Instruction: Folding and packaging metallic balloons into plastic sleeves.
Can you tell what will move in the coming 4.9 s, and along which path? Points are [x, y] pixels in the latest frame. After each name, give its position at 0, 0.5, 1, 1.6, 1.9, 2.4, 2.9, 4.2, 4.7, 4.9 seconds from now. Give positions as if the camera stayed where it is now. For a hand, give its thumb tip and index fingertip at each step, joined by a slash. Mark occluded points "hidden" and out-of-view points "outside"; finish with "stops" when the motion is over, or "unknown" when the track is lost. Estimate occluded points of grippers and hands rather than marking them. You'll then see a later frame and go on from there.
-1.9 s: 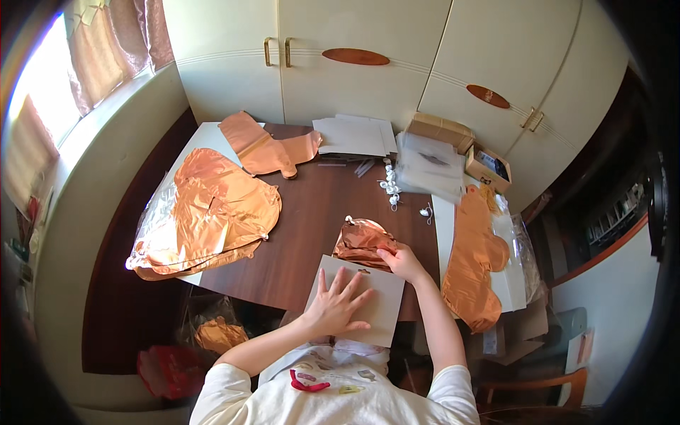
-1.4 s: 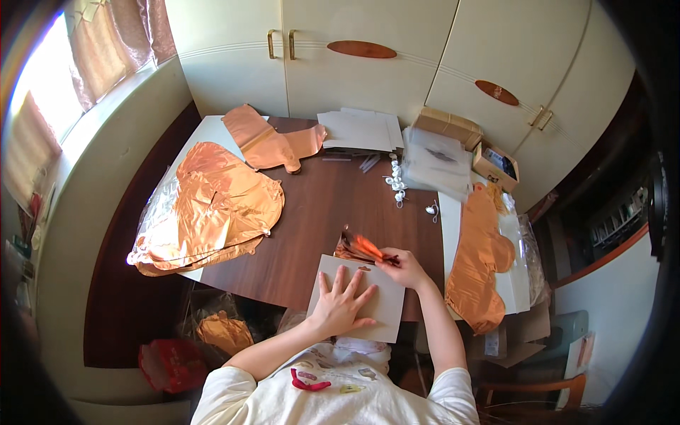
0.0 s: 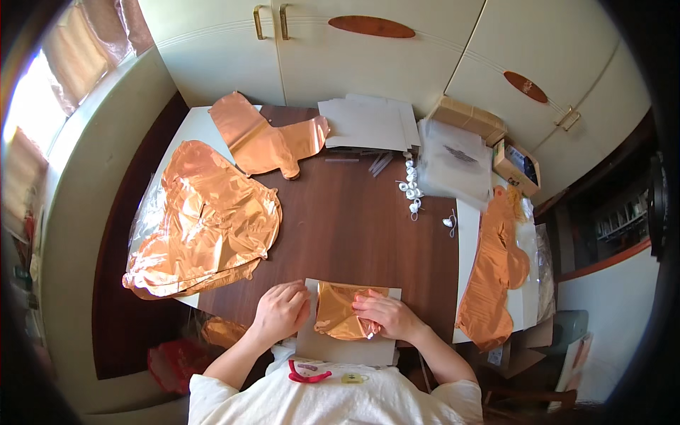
folded copper foil balloon: [350, 310] [351, 313] [351, 312] [346, 307] [347, 305] [348, 302] [345, 304] [351, 310] [338, 317] [341, 318]
white backing card with hang slot: [348, 322] [350, 322] [351, 322] [347, 322] [346, 323] [303, 343] [342, 239] [349, 236] stops
left hand: [308, 310]/[313, 287] [353, 325]/[351, 285] [344, 331]/[337, 285] [329, 332]/[316, 292] [336, 354]/[330, 318] [269, 352]/[277, 348] [311, 261]/[322, 247] [363, 329]/[350, 284] [326, 336]/[343, 319] [320, 336]/[333, 319]
right hand: [367, 321]/[358, 313] [368, 337]/[356, 313] [355, 329]/[369, 286] [355, 333]/[370, 280] unknown

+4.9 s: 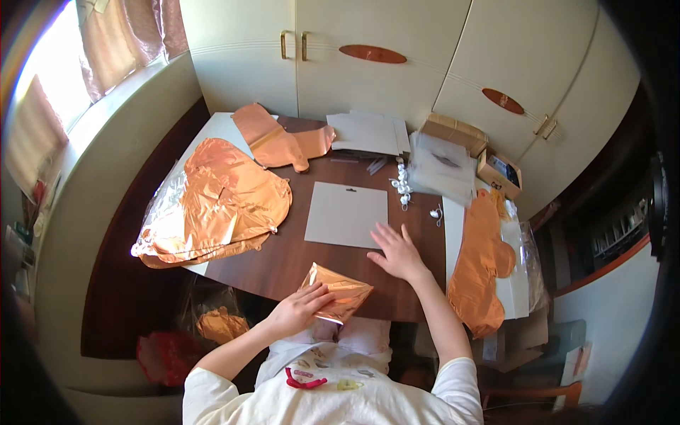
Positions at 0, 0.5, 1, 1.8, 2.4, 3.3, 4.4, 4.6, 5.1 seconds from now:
folded copper foil balloon: [336, 293] [332, 274] [338, 276] [340, 276] [321, 304] [319, 308] [283, 285] [284, 285] [288, 291]
white backing card with hang slot: [347, 216] [341, 265] [344, 267] [342, 267] [327, 292] [326, 296] [281, 275] [280, 275] [286, 281]
clear plastic sleeve with printed text: hidden hidden hidden hidden hidden [433, 167] [360, 235] stops
clear plastic sleeve with printed text: hidden hidden hidden hidden hidden [438, 166] [410, 241] stops
left hand: [315, 311]/[328, 293] [316, 270]/[329, 271] [327, 275]/[337, 272] [345, 304]/[330, 258] [304, 322]/[312, 317] [301, 322]/[309, 321] [278, 306]/[285, 303] [277, 305]/[284, 303] [281, 309]/[288, 308]
right hand: [365, 260]/[370, 236] [374, 285]/[372, 273] [369, 284]/[344, 245] [379, 291]/[342, 242] [367, 315]/[326, 268] [444, 167]/[444, 164] [346, 261]/[347, 251] [346, 266]/[346, 255] [348, 266]/[346, 260]

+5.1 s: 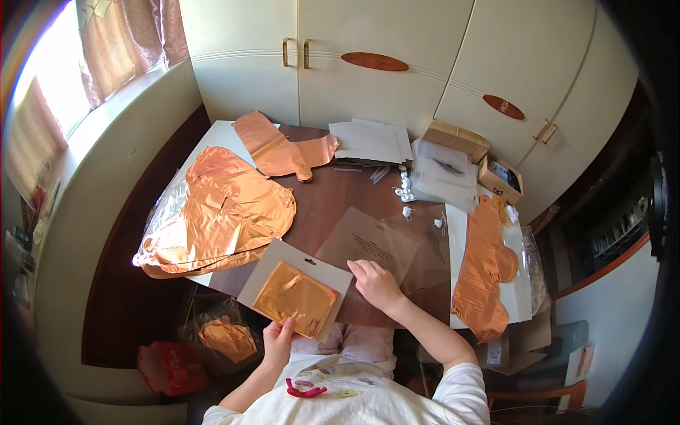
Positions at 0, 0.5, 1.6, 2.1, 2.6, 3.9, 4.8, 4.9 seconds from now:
folded copper foil balloon: [296, 300] [321, 315] [322, 312] [328, 312] [329, 311] [337, 309] [335, 303] [333, 303]
white backing card with hang slot: [295, 290] [321, 305] [321, 301] [329, 299] [329, 300] [337, 298] [334, 293] [332, 294]
clear plastic sleeve with printed text: [368, 249] [360, 248] [346, 267] [343, 268] [343, 272] [346, 276] [337, 284] [334, 285]
left hand: [289, 318]/[296, 317] [312, 330]/[316, 337] [316, 331]/[324, 329] [325, 332]/[333, 330] [321, 330]/[327, 328] [325, 334]/[326, 334] stops
right hand: [357, 274]/[355, 269] [347, 270]/[349, 270] [341, 293]/[339, 285] [335, 294]/[335, 290] [331, 307]/[332, 305] [336, 306]/[336, 305] [326, 320]/[324, 311] [322, 323]/[321, 311]

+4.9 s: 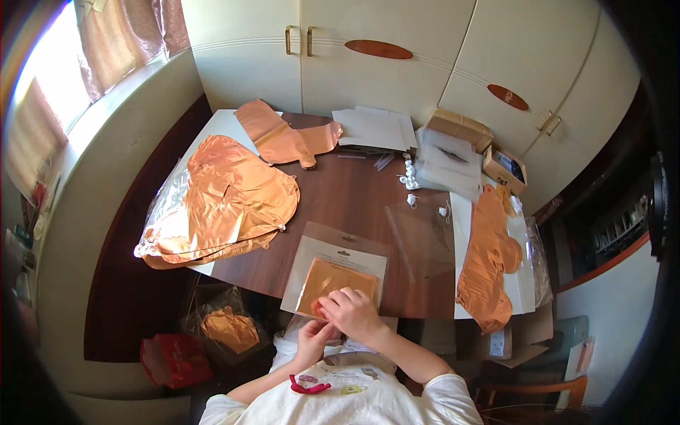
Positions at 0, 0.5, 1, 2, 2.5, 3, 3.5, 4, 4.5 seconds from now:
folded copper foil balloon: [337, 292] [333, 287] [338, 273] [341, 264] [342, 263] [332, 264] [348, 262] [341, 268] [342, 267]
white backing card with hang slot: [336, 283] [332, 278] [337, 266] [338, 261] [339, 256] [335, 256] [344, 260] [335, 260] [336, 261]
small white ribbon coil: [411, 200] [411, 200] [411, 200] [411, 200] [405, 198] [338, 269] hidden hidden hidden
left hand: [330, 324]/[332, 323] [319, 320]/[326, 316] [323, 319]/[330, 317] [309, 283]/[315, 269] [310, 257]/[312, 250] [313, 258]/[313, 253] [316, 286]/[323, 270] [333, 285]/[333, 264] [353, 296]/[362, 260]
right hand: [326, 313]/[324, 300] [330, 318]/[323, 301] [334, 304]/[335, 291] [360, 291]/[359, 278] [407, 194]/[407, 192] [351, 274]/[350, 272] [329, 315]/[338, 280] [383, 224]/[380, 220] [381, 173]/[383, 174]

